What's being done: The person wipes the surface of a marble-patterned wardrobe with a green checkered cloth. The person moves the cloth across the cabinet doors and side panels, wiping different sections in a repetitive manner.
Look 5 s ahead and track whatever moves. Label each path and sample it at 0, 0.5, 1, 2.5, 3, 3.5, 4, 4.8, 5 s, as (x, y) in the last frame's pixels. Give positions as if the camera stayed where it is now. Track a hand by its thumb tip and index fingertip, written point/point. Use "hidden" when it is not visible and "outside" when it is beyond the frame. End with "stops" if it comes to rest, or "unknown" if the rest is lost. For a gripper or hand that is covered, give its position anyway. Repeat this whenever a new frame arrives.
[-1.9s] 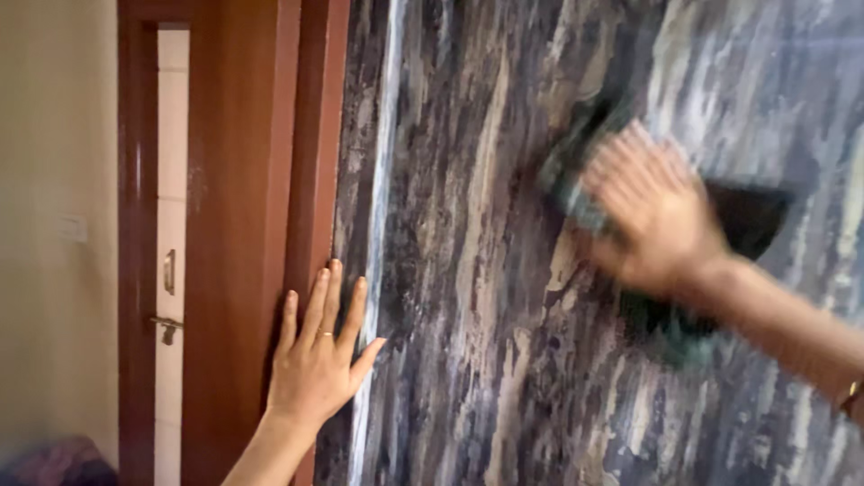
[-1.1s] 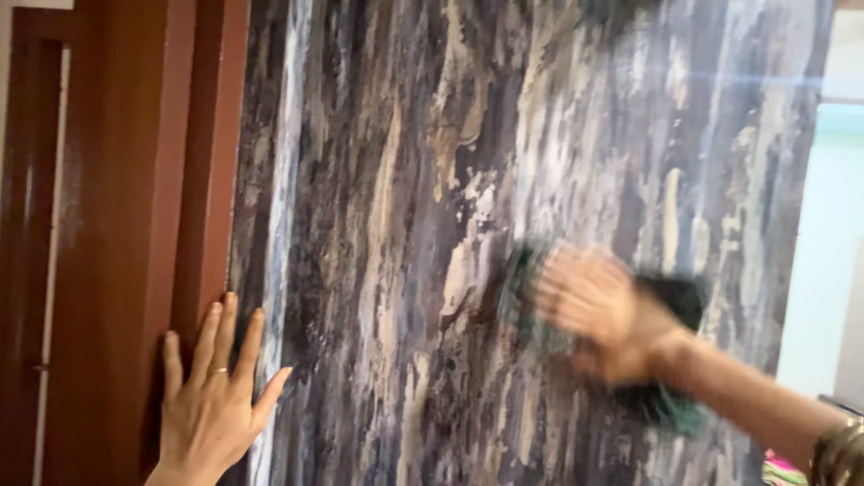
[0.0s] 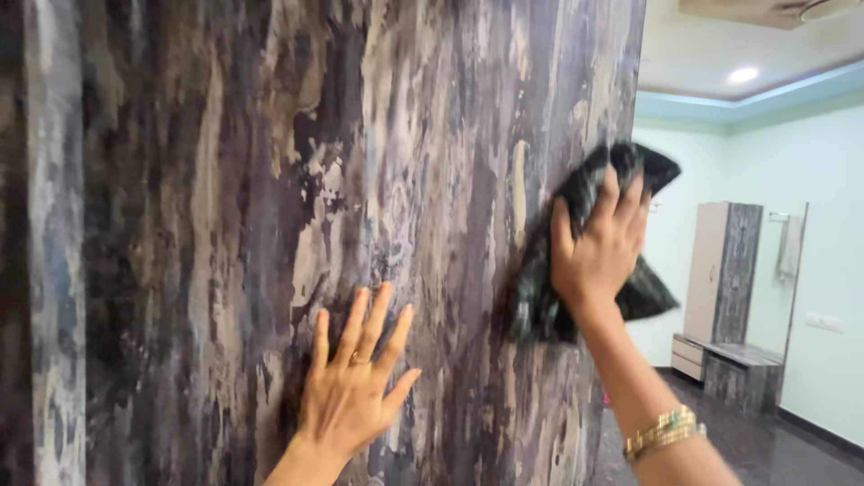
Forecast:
green checkered cloth: (594, 243) (594, 351) (563, 439) outside outside (340, 391) outside (461, 416) (488, 432)
left hand: (418, 372)/(407, 309) (433, 385)/(424, 329) (422, 388)/(411, 332) outside outside outside outside outside outside
right hand: (558, 204)/(609, 167) (565, 316)/(614, 282) (514, 450)/(550, 399) outside/(223, 485) outside (290, 409)/(293, 336) outside (404, 425)/(406, 363) (421, 442)/(434, 377)

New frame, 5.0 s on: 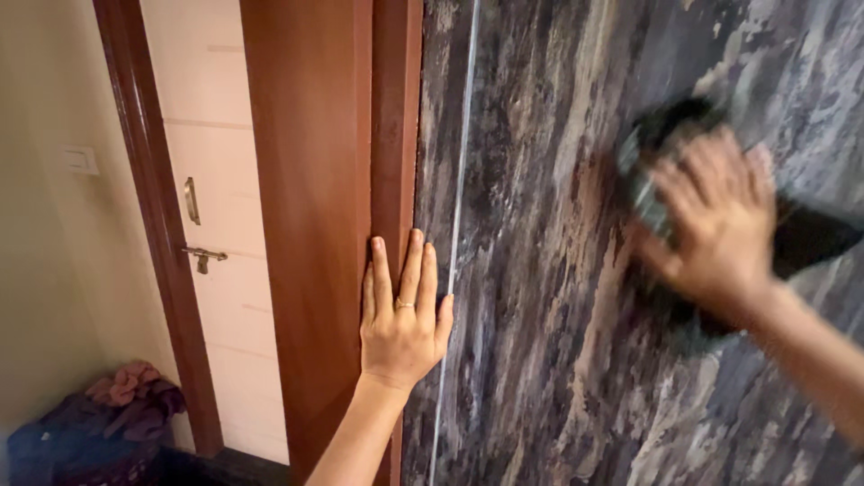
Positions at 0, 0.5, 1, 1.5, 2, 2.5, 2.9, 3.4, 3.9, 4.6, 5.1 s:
green checkered cloth: (722, 223) (774, 259) (631, 380) (661, 247) outside (779, 401) (720, 403) outside (847, 463) (607, 437) (454, 458)
left hand: (446, 293)/(426, 244) (439, 298)/(418, 249) (353, 315)/(324, 269) (321, 300)/(286, 260) (575, 326)/(576, 275) (575, 351)/(563, 304) (528, 373)/(512, 330) (592, 388)/(578, 342) (624, 401)/(619, 356) (433, 452)/(412, 400) (244, 466)/(211, 422)
right hand: (634, 228)/(652, 167) (692, 271)/(704, 204) (598, 410)/(570, 373) (613, 240)/(659, 183) (814, 178)/outside (732, 359)/(827, 337) (685, 378)/(768, 358) (848, 304)/outside (775, 464)/(789, 413) (576, 458)/(545, 416) outside/(400, 439)

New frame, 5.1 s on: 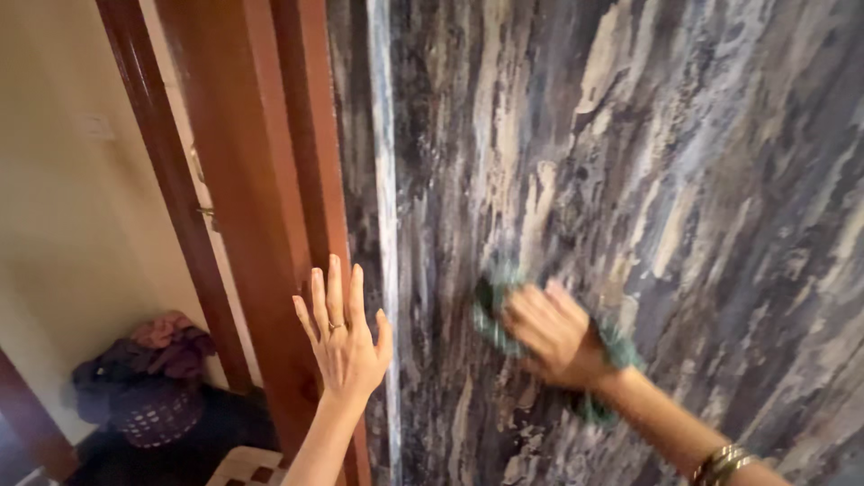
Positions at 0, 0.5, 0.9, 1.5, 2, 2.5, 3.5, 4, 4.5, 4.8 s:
green checkered cloth: (556, 340) (640, 181) (625, 276) (516, 453) outside outside (776, 339) (740, 340) (807, 456) (807, 456)
left hand: (376, 311)/(354, 269) (455, 298)/(450, 261) (527, 308)/(529, 267) (447, 353)/(430, 319) outside outside (809, 352)/(759, 320) (760, 344)/(710, 321) (703, 437)/(668, 407) outside/(613, 477)
right hand: (517, 364)/(506, 316) (579, 200)/(589, 127) (642, 242)/(642, 210) outside/(504, 445) outside outside (793, 320)/(779, 318) (740, 335)/(740, 325) (670, 343)/(677, 316) (625, 353)/(618, 341)

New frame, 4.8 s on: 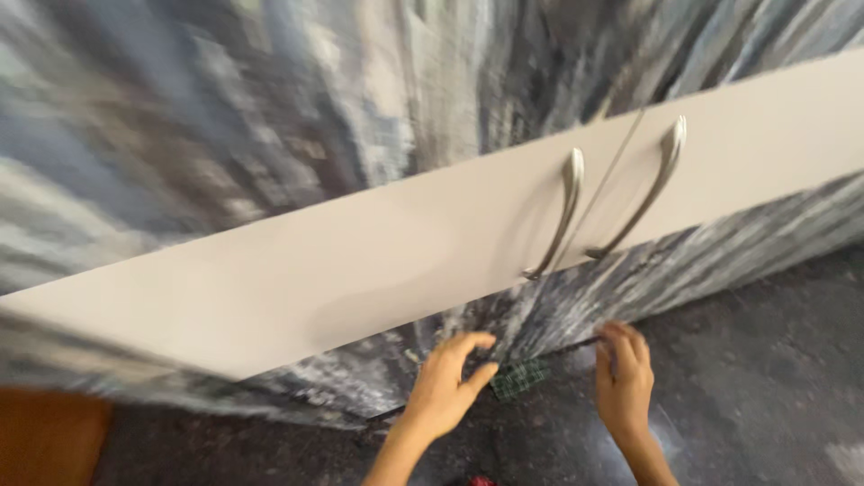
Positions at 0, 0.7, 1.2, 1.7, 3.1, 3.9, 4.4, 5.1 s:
green checkered cloth: (517, 379) (456, 295) (385, 317) (255, 356) (186, 72) (3, 165) outside outside
left hand: (492, 369)/(487, 342) (369, 402)/(367, 380) (354, 422)/(360, 401) (284, 305)/(279, 290) outside outside outside outside
right hand: (602, 348)/(601, 333) (461, 336)/(446, 305) (395, 332)/(398, 306) (270, 372)/(272, 292) (262, 66)/outside outside outside outside

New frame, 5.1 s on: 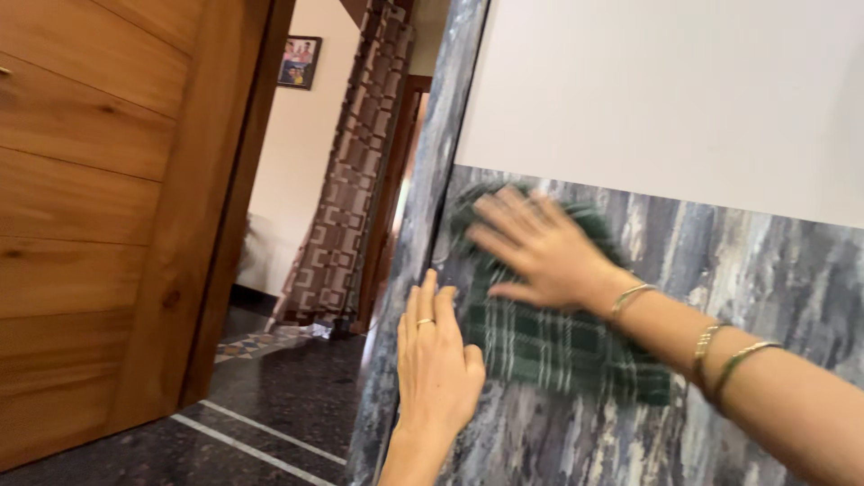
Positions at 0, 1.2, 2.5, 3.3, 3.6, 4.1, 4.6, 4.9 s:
green checkered cloth: (553, 304) outside (612, 357) (570, 309) (533, 293) (594, 268) (695, 305) (815, 339)
left hand: (463, 346)/(444, 288) (561, 412)/(568, 304) (500, 401)/(427, 294) (450, 396)/(424, 289) (442, 346)/(408, 269) (455, 323)/(415, 280) (571, 312)/(521, 264) (633, 340)/(576, 291)
right hand: (494, 293)/(477, 228) (796, 473)/(824, 391) (549, 351)/(530, 278) (515, 306)/(483, 248) (508, 258)/(504, 200) (547, 233)/(571, 174) (643, 262)/(665, 193) (745, 280)/(785, 216)

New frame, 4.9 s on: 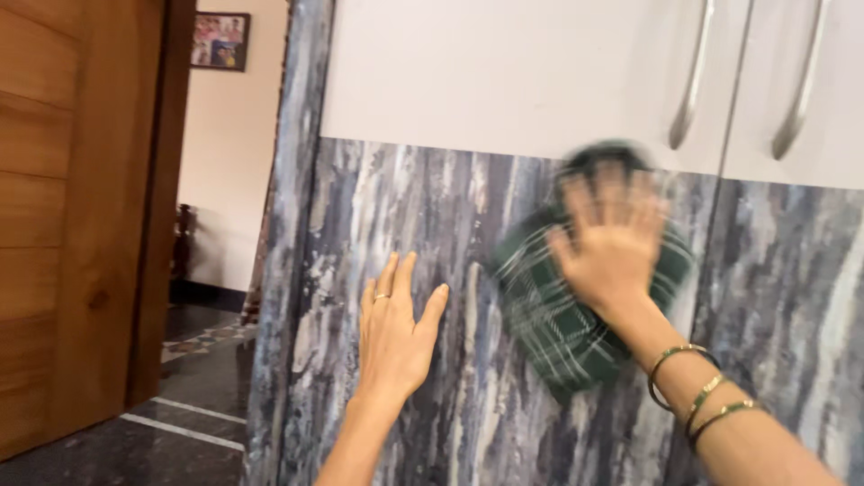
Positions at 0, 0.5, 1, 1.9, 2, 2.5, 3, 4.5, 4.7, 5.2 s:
green checkered cloth: (594, 277) (633, 363) (632, 356) (532, 336) (482, 355) (569, 334) (428, 280) (371, 415) (402, 328) (441, 431)
left hand: (443, 287)/(406, 252) (451, 337)/(423, 283) (416, 388)/(420, 305) (381, 361)/(399, 293) (368, 357)/(388, 291) (308, 344)/(289, 278) (297, 386)/(265, 299) (290, 355)/(267, 306) (299, 361)/(279, 316) (338, 348)/(314, 303)
right hand: (548, 234)/(570, 179) (606, 307)/(640, 262) (622, 301)/(675, 274) (486, 300)/(529, 251) (438, 330)/(467, 266) (499, 285)/(536, 234) (396, 259)/(397, 210) (330, 413)/(290, 371) (369, 313)/(335, 292) (393, 409)/(358, 387)

